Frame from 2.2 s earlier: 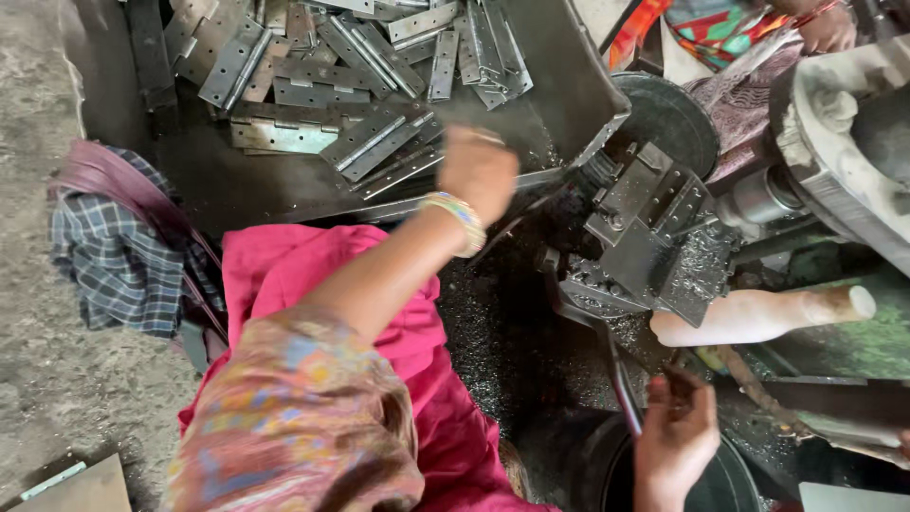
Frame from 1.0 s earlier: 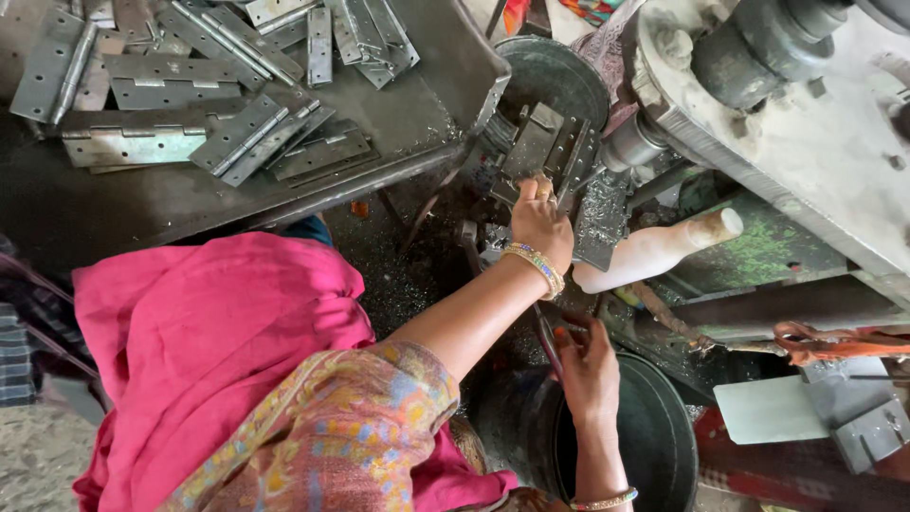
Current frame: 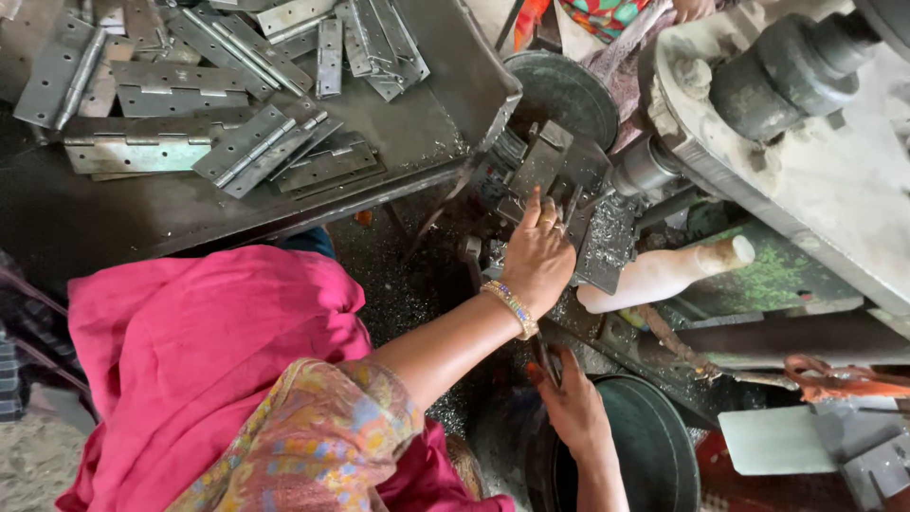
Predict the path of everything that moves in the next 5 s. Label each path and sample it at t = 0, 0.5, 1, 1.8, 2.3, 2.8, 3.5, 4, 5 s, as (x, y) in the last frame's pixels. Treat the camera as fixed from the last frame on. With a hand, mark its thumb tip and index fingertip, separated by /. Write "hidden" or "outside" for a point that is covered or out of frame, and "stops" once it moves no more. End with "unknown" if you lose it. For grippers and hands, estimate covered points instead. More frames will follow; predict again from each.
steel butt hinge: (572, 192) (576, 197) (578, 190) (580, 187) (582, 177) (578, 202) (559, 240) (564, 214) (569, 198)
left hand: (549, 255)/(549, 231) (546, 256)/(538, 247) (558, 244)/(550, 231) (555, 241)/(555, 220) (562, 218)/(570, 186) (550, 247)/(558, 219) (564, 270)/(553, 256) (561, 238)/(554, 221) (549, 243)/(542, 222)
right hand: (534, 369)/(557, 346) (524, 383)/(533, 381) (528, 382)/(532, 387) (525, 386)/(532, 391) (526, 385)/(535, 390) (571, 360)/(590, 345) (562, 361)/(575, 345) (525, 378)/(547, 365) (522, 377)/(532, 377)

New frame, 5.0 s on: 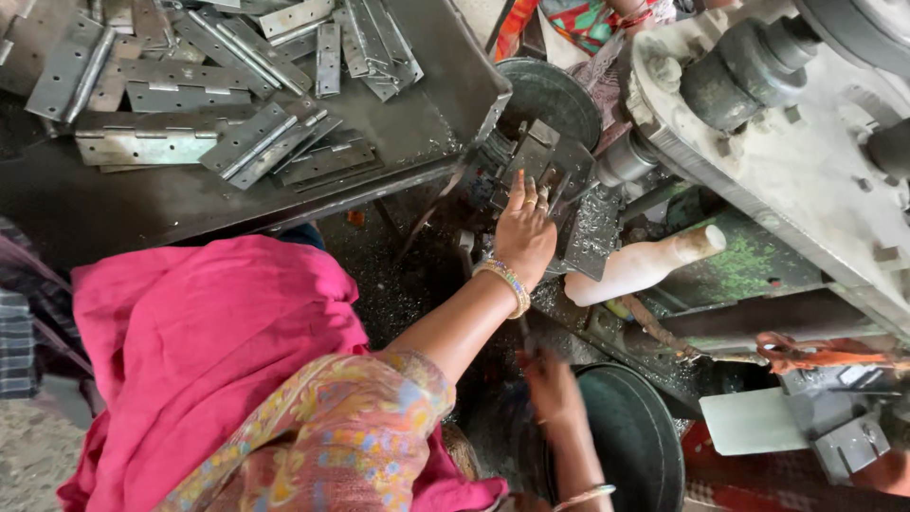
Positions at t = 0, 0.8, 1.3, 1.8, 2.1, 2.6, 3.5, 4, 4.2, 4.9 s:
steel butt hinge: (557, 188) (561, 175) (572, 164) hidden hidden hidden hidden hidden hidden hidden
steel butt hinge: (250, 144) (250, 144) (250, 144) (250, 144) (284, 116) (283, 121) (303, 135) (507, 149) (537, 219) (558, 174)
bent metal lever handle: (525, 336) (528, 336) (521, 331) (539, 341) (549, 335) (548, 337) (537, 330) (535, 326) (541, 336) (512, 349)
left hand: (540, 229)/(533, 211) (543, 234)/(536, 227) (547, 218)/(546, 202) (407, 157)/(402, 159) (307, 133)/(289, 118) (280, 136)/(268, 123) (308, 137)/(291, 122) (470, 179)/(468, 171) (522, 255)/(540, 214) (534, 238)/(530, 227)
right hand: (516, 361)/(524, 361) (515, 366)/(522, 371) (517, 368)/(526, 366) (561, 337)/(576, 327) (589, 316)/(597, 306) (572, 325)/(581, 316) (555, 335)/(562, 326) (553, 339)/(567, 330) (548, 339)/(563, 327) (503, 373)/(509, 377)

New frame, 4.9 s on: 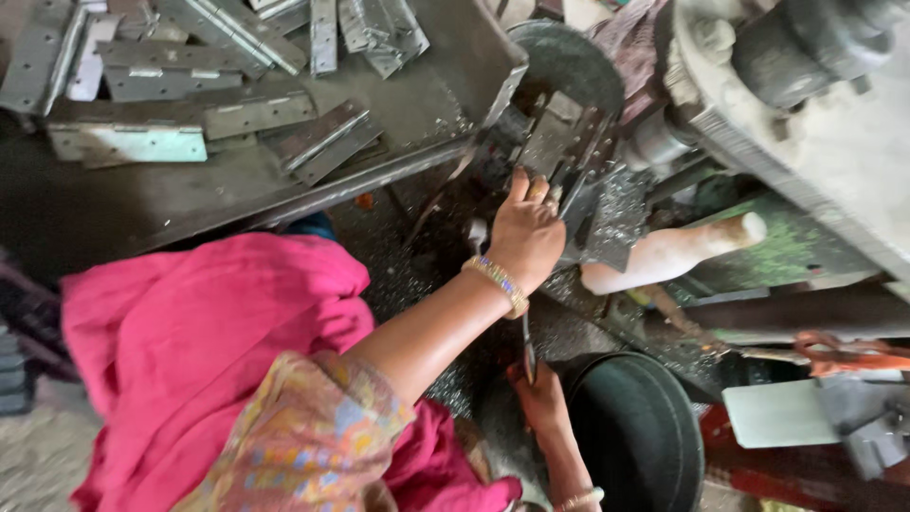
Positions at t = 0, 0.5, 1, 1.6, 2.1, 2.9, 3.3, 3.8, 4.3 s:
steel butt hinge: (580, 159) (578, 175) (587, 151) (574, 227) (560, 212) (564, 214) (570, 205) (569, 201) (569, 196)
bent metal lever handle: (528, 341) (538, 331) (549, 330) (558, 334) (560, 350) (554, 338) (547, 324) (535, 329) (529, 337)
left hand: (551, 227)/(547, 214) (561, 220)/(554, 206) (572, 198)/(562, 187) (545, 236)/(558, 219) (596, 238)/(589, 231) (551, 252)/(545, 239) (559, 232)/(560, 199) (548, 235)/(544, 216) (548, 234)/(539, 225)
right hand: (518, 366)/(524, 370) (532, 364)/(534, 368) (543, 374)/(540, 371) (577, 332)/(594, 319) (576, 339)/(580, 320) (571, 338)/(575, 321) (552, 351)/(570, 338) (525, 363)/(528, 370) (521, 361)/(524, 363)

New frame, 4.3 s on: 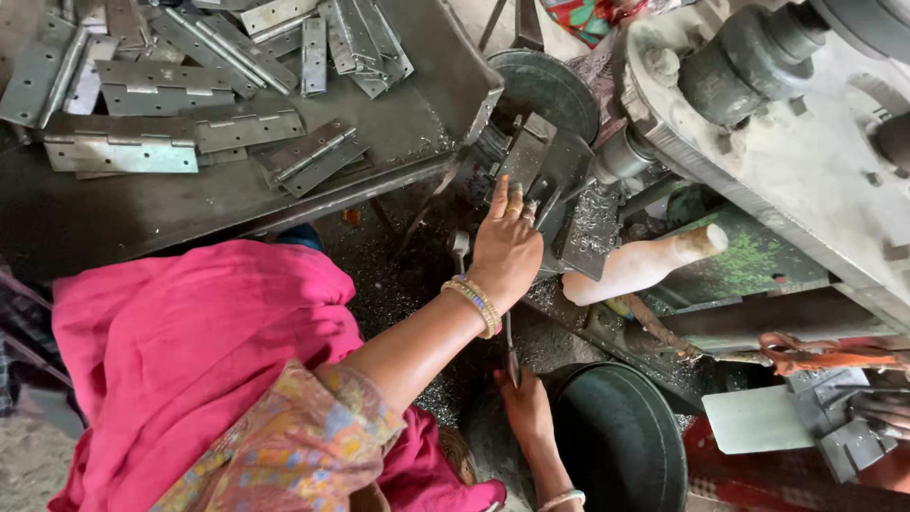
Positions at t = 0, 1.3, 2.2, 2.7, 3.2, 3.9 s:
steel butt hinge: (540, 206) (563, 163) (555, 163) hidden hidden hidden
steel butt hinge: (314, 156) (314, 156) (314, 156) (314, 156) (339, 120) (561, 169)
bent metal lever handle: (510, 347) (514, 341) (527, 329) (528, 335) (547, 338) (531, 337)
left hand: (525, 244)/(516, 236) (545, 207)/(538, 195) (545, 197)/(534, 181) (443, 160)/(439, 165) (364, 131)/(363, 111) (541, 242)/(535, 223)
right hand: (503, 371)/(506, 373) (511, 375)/(515, 379) (519, 358)/(522, 370) (545, 344)/(566, 323) (573, 318)/(587, 310) (528, 357)/(545, 346)

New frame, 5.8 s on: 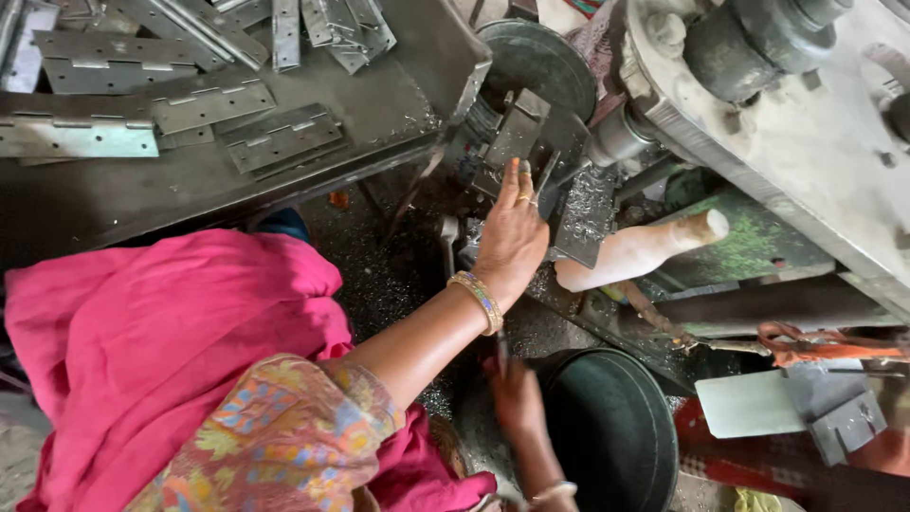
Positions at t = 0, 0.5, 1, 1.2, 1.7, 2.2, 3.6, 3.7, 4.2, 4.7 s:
steel butt hinge: (542, 182) (556, 161) (557, 144) (558, 152) (542, 207) (535, 189) (550, 151) (551, 156) (554, 140) hidden
steel butt hinge: (284, 138) (284, 138) (284, 138) (284, 138) (284, 138) (284, 138) (284, 138) (284, 138) (284, 138) (300, 125)
bent metal lever handle: (500, 344) (499, 337) (500, 332) (509, 320) (535, 348) (523, 317) (507, 328) (498, 333) (501, 334) (537, 334)
left hand: (522, 229)/(510, 219) (533, 206)/(528, 192) (539, 190)/(530, 181) (536, 202)/(532, 172) (562, 218)/(567, 206) (520, 238)/(514, 221) (537, 211)/(526, 203) (546, 200)/(539, 181) (524, 183)/(518, 172) (299, 130)/(295, 128)
right hand: (497, 361)/(497, 359) (490, 355)/(497, 358) (480, 362)/(492, 369) (515, 352)/(532, 342) (553, 323)/(561, 312) (534, 346)/(539, 337) (500, 360)/(504, 363) (488, 359)/(496, 364) (487, 361)/(500, 364) (573, 317)/(583, 309)

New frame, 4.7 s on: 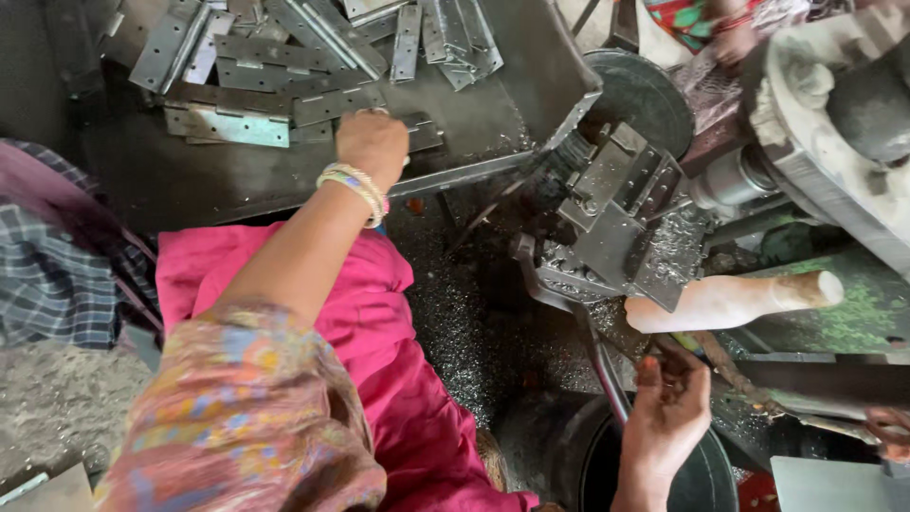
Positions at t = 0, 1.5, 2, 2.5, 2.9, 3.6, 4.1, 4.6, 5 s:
steel butt hinge: (405, 135) (650, 187) (652, 186) (658, 181) (633, 239) (619, 242) (629, 223) (641, 202) (652, 198)
bent metal lever handle: (606, 373) (588, 355) (575, 352) (561, 360) (596, 371) (596, 382) (563, 361) (572, 364) (562, 366)
left hand: (401, 140)/(398, 137) (593, 264)/(600, 234) (615, 249)/(619, 223) (623, 228)/(619, 213) (608, 278)/(616, 240) (602, 286)/(603, 267) (601, 264)/(607, 240) (616, 254)/(608, 237) (627, 248)/(629, 222)
right hand: (648, 363)/(660, 356) (575, 387)/(576, 396) (565, 391)/(572, 394) (558, 391)/(565, 392) (617, 372)/(637, 361) (622, 369)/(629, 359) (548, 385)/(564, 389) (566, 392)/(569, 389) (546, 392)/(560, 385)

